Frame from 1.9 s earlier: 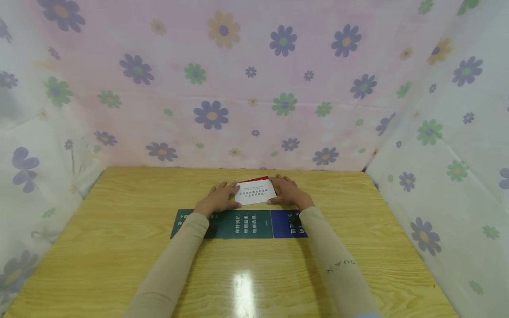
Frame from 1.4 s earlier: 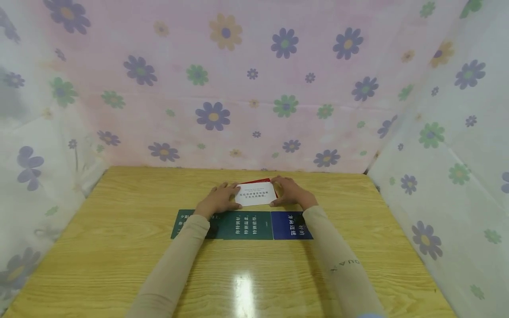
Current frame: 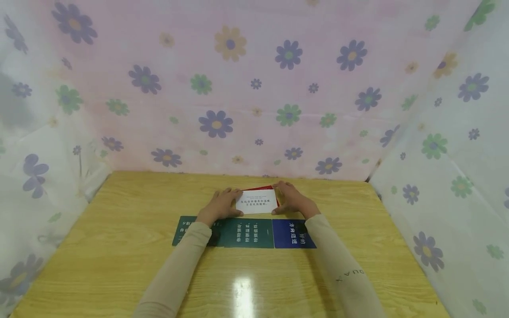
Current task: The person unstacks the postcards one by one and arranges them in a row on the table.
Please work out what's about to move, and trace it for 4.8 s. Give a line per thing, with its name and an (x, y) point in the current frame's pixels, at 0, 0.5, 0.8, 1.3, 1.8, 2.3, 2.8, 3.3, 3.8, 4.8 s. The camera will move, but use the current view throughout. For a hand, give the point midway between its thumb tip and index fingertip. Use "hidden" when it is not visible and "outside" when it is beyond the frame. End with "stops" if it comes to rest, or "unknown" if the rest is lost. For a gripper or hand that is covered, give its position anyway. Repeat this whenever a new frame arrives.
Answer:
white postcard: (256, 201) (257, 202) (255, 202) (256, 201) (257, 200) (257, 204) (262, 210) (271, 216) (280, 225) (303, 234)
right hand: (267, 199) (268, 202) (268, 203) (268, 201) (270, 199) (273, 204) (278, 210) (288, 218) (296, 227) (319, 237)

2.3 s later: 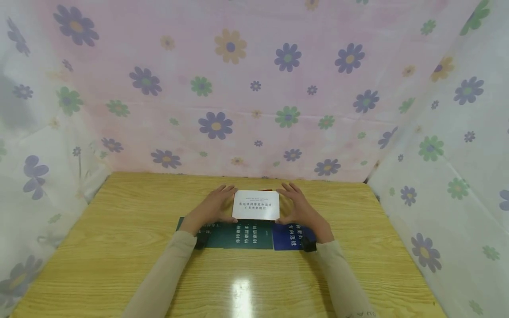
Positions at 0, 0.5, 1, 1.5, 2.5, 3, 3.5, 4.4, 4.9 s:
white postcard: (256, 205) (260, 210) (270, 217) (279, 226) (302, 235) (310, 241) (319, 240) (329, 236) (336, 237)
left hand: (232, 205) (237, 210) (246, 217) (255, 224) (278, 233) (286, 239) (296, 239) unknown
right hand: (272, 205) (277, 211) (287, 218) (295, 228) (317, 238) (325, 243) (334, 243) (343, 239) (349, 239)

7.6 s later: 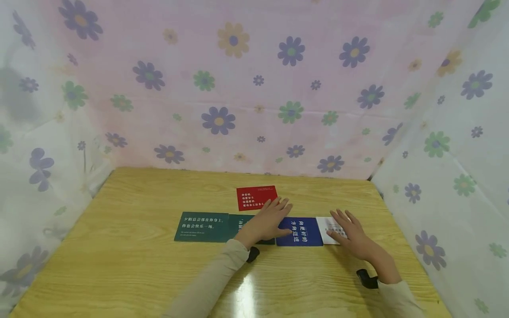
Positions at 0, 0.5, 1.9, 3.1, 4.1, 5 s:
left hand: (286, 219) (246, 208) (235, 198) (235, 199) (242, 199) (239, 198)
right hand: (325, 221) (295, 208) (269, 198) (269, 200) (269, 191) (271, 198)

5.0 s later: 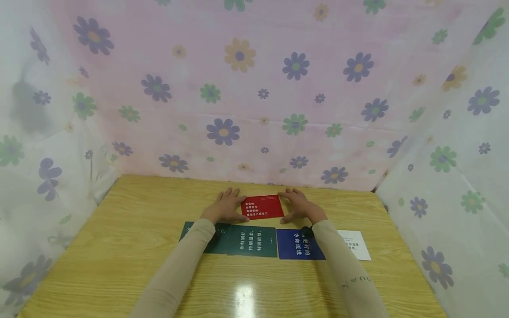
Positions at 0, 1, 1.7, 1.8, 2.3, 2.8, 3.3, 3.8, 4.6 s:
red postcard: (262, 208) (260, 209) (264, 207) (264, 207) (266, 207) (265, 207) (266, 208) (261, 213) (249, 222)
left hand: (242, 207) (240, 209) (244, 209) (244, 209) (247, 209) (246, 207) (245, 209) (240, 211) (225, 220)
right hand: (274, 207) (274, 210) (272, 203) (272, 203) (274, 204) (272, 205) (274, 208) (272, 215) (263, 225)

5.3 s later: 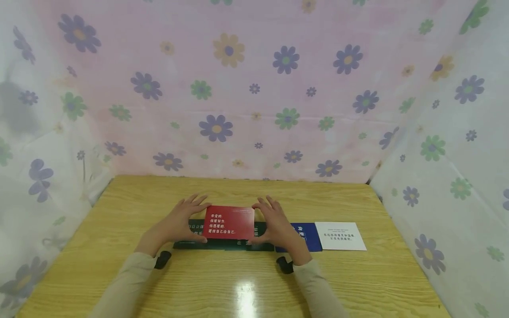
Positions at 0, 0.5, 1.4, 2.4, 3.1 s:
red postcard: (229, 223) (217, 228) (192, 236) (158, 231) (148, 233)
left hand: (204, 222) (193, 228) (168, 235) (135, 232) (123, 232)
right hand: (245, 225) (234, 228) (209, 236) (176, 231) (166, 233)

